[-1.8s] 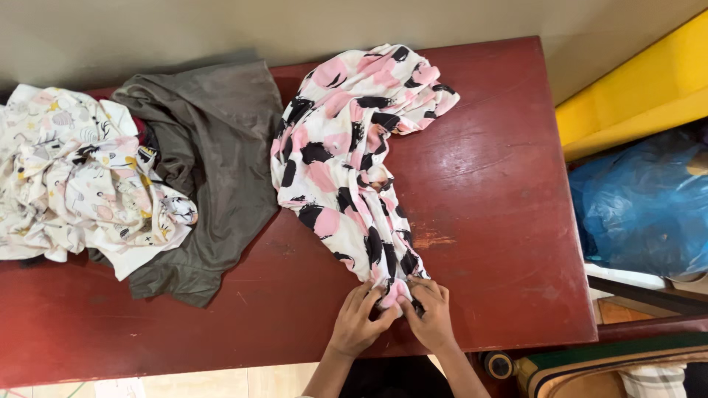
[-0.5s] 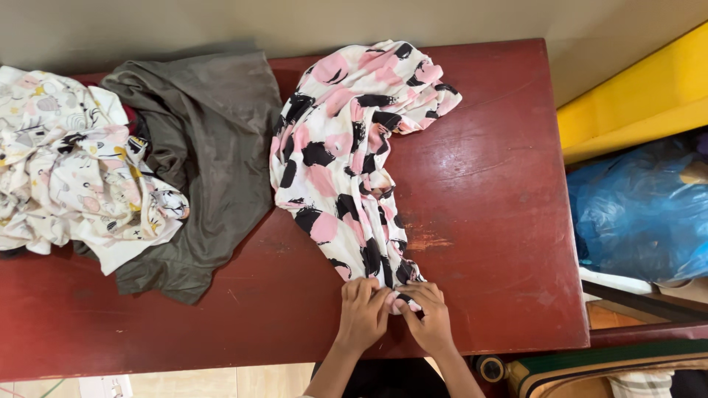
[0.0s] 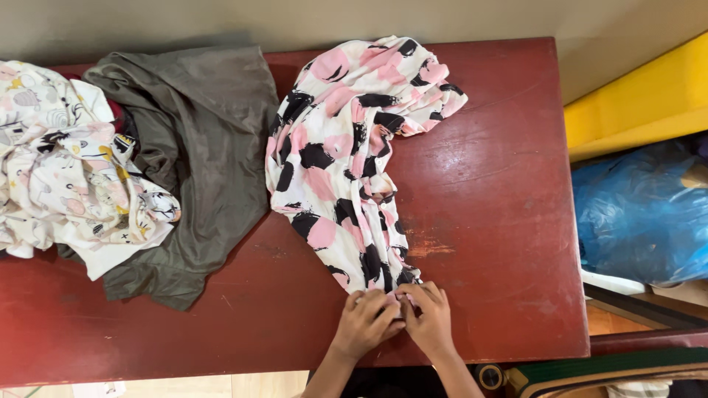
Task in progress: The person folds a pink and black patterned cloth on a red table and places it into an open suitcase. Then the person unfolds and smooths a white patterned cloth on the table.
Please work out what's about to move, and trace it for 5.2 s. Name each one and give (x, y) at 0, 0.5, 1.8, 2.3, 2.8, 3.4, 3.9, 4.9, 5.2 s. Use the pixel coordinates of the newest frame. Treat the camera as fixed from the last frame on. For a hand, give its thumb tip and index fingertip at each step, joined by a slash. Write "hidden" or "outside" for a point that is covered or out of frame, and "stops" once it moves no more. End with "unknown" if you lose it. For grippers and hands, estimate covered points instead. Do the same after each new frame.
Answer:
left hand: (404, 319)/(394, 306) (388, 307)/(388, 291) (382, 294)/(375, 271) (359, 289)/(335, 264) (377, 303)/(366, 278) (358, 281)/(353, 268) (363, 292)/(362, 279) (368, 294)/(363, 280) (350, 294)/(354, 268)
right hand: (402, 298)/(399, 291) (395, 301)/(396, 287) (390, 301)/(397, 272) (390, 298)/(396, 281) (382, 294)/(390, 280) (380, 304)/(392, 266) (368, 308)/(371, 280) (379, 273)/(376, 268) (357, 296)/(367, 271)

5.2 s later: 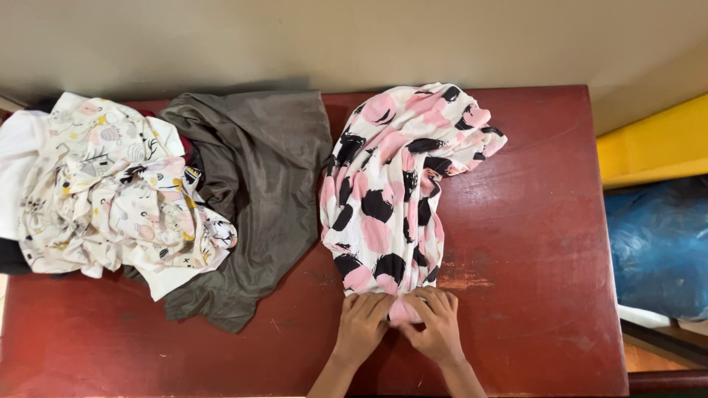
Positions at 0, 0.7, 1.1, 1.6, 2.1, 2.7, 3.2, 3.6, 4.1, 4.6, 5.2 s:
pink and black patterned cloth: (391, 197) (389, 198) (392, 199) (396, 203) (393, 209) stops
left hand: (389, 319)/(394, 295) (392, 305)/(381, 298) (398, 315)/(384, 293) (375, 315)/(381, 300) (384, 317)/(380, 306) (375, 315)/(371, 313) (375, 326)/(387, 318) (374, 324)/(384, 313) (389, 336)/(387, 318) (390, 330)/(382, 320) (400, 345)/(397, 320)
right hand: (396, 323)/(407, 298) (401, 317)/(402, 292) (402, 315)/(405, 294) (400, 313)/(407, 291) (400, 330)/(403, 301) (403, 336)/(401, 313) (426, 311)/(439, 306) (437, 309)/(431, 315) (424, 317)/(431, 322) (445, 316)/(444, 321) (430, 308)/(435, 311)

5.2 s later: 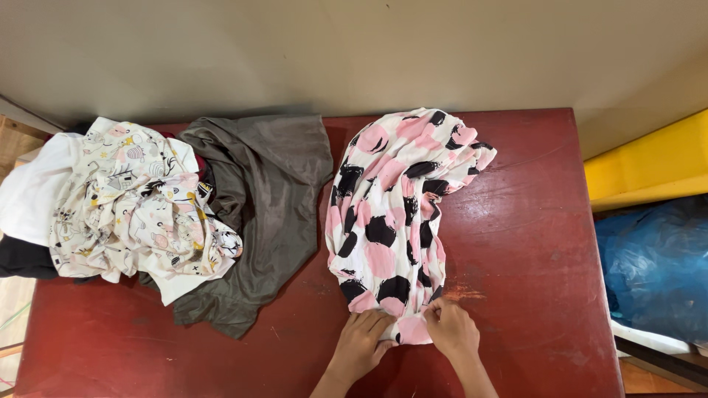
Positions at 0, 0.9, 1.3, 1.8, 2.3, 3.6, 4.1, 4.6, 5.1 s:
left hand: (395, 345)/(392, 320) (383, 339)/(389, 327) (387, 337)/(402, 325) (387, 344)/(389, 345) (387, 346)/(388, 345) (381, 350)/(393, 334) (379, 350)/(389, 334) (380, 344)/(381, 315) (384, 325)/(385, 297)
right hand: (427, 312)/(432, 314) (442, 317)/(450, 324) (424, 319)/(438, 326) (434, 327)/(443, 332) (449, 335)/(453, 340) (434, 332)/(435, 326) (441, 322)/(444, 316) (412, 328)/(405, 317) (407, 328)/(412, 302)

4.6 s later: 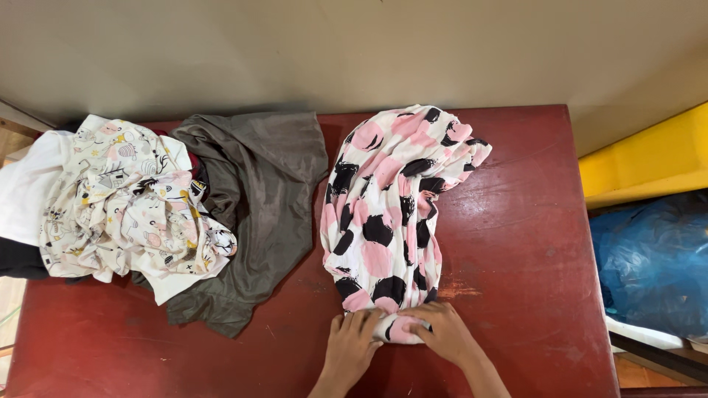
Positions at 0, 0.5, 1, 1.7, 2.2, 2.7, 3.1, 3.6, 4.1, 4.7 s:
left hand: (378, 344)/(379, 315) (382, 324)/(383, 297) (372, 309)/(385, 287) (392, 307)/(382, 304) (375, 310)/(379, 296) (389, 301)/(375, 287) (389, 304)/(385, 287) (323, 311)/(314, 299) (292, 299)/(289, 299) (318, 305)/(315, 304)
right hand: (410, 328)/(403, 316) (405, 328)/(410, 301) (417, 293)/(420, 283) (396, 331)/(405, 302) (401, 314)/(402, 292) (408, 314)/(416, 284) (407, 305)/(413, 285) stops

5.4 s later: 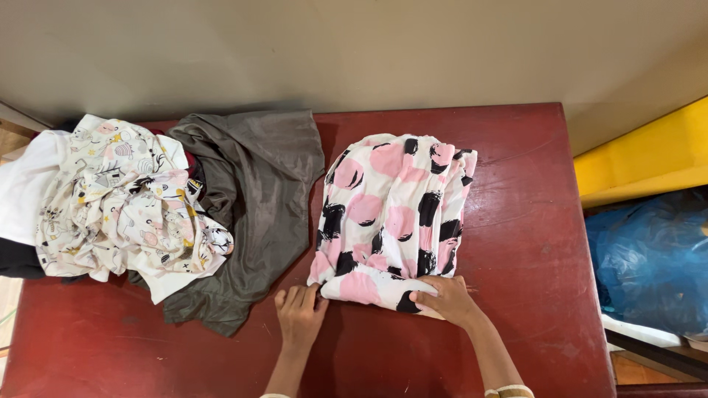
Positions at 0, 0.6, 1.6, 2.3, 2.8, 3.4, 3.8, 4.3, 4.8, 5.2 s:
pink and black patterned cloth: (391, 226) (390, 227) (386, 232) (384, 232) (389, 230) (388, 229) (390, 230) (384, 242) stops
left hand: (322, 295)/(315, 286) (311, 300)/(312, 293) (374, 307)/(379, 289) (384, 289)/(372, 271) (384, 295)/(386, 271) (365, 291)/(357, 273) (333, 288)/(345, 271) (319, 286)/(329, 280) (311, 290)/(320, 264) (376, 303)/(385, 271)
right hand: (411, 295)/(417, 285) (409, 305)/(414, 293) (413, 301)/(418, 280) (396, 312)/(392, 276) (403, 292)/(408, 265) (407, 299)/(401, 265) (408, 298)/(402, 264) (402, 308)/(397, 272) stops

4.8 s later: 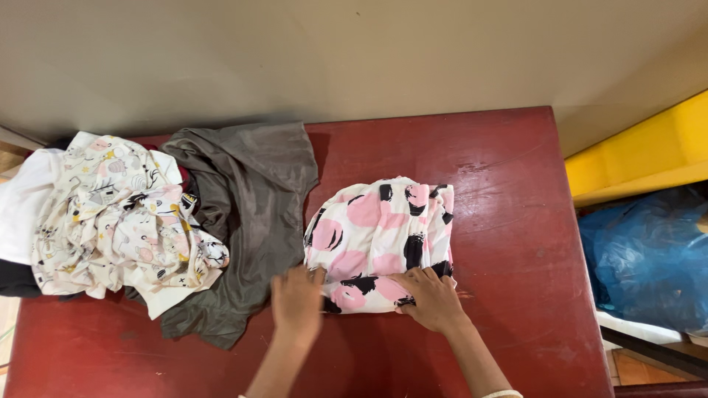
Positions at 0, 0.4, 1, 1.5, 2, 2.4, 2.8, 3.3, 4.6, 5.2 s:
left hand: (309, 296)/(317, 269) (374, 306)/(381, 274) (379, 306)/(382, 270) (369, 288)/(384, 272) (370, 293)/(383, 280) (368, 291)/(384, 278) (363, 288)/(383, 268) (371, 292)/(384, 264) (377, 291)/(390, 262) (384, 292)/(388, 258)
right hand: (400, 313)/(391, 276) (396, 312)/(393, 274) (393, 308)/(393, 274) (445, 267)/(447, 253) (464, 288)/(459, 288) (480, 284)/(477, 283) (398, 306)/(397, 276) (403, 293)/(397, 262) (402, 271)/(401, 267) (404, 283)/(402, 259)

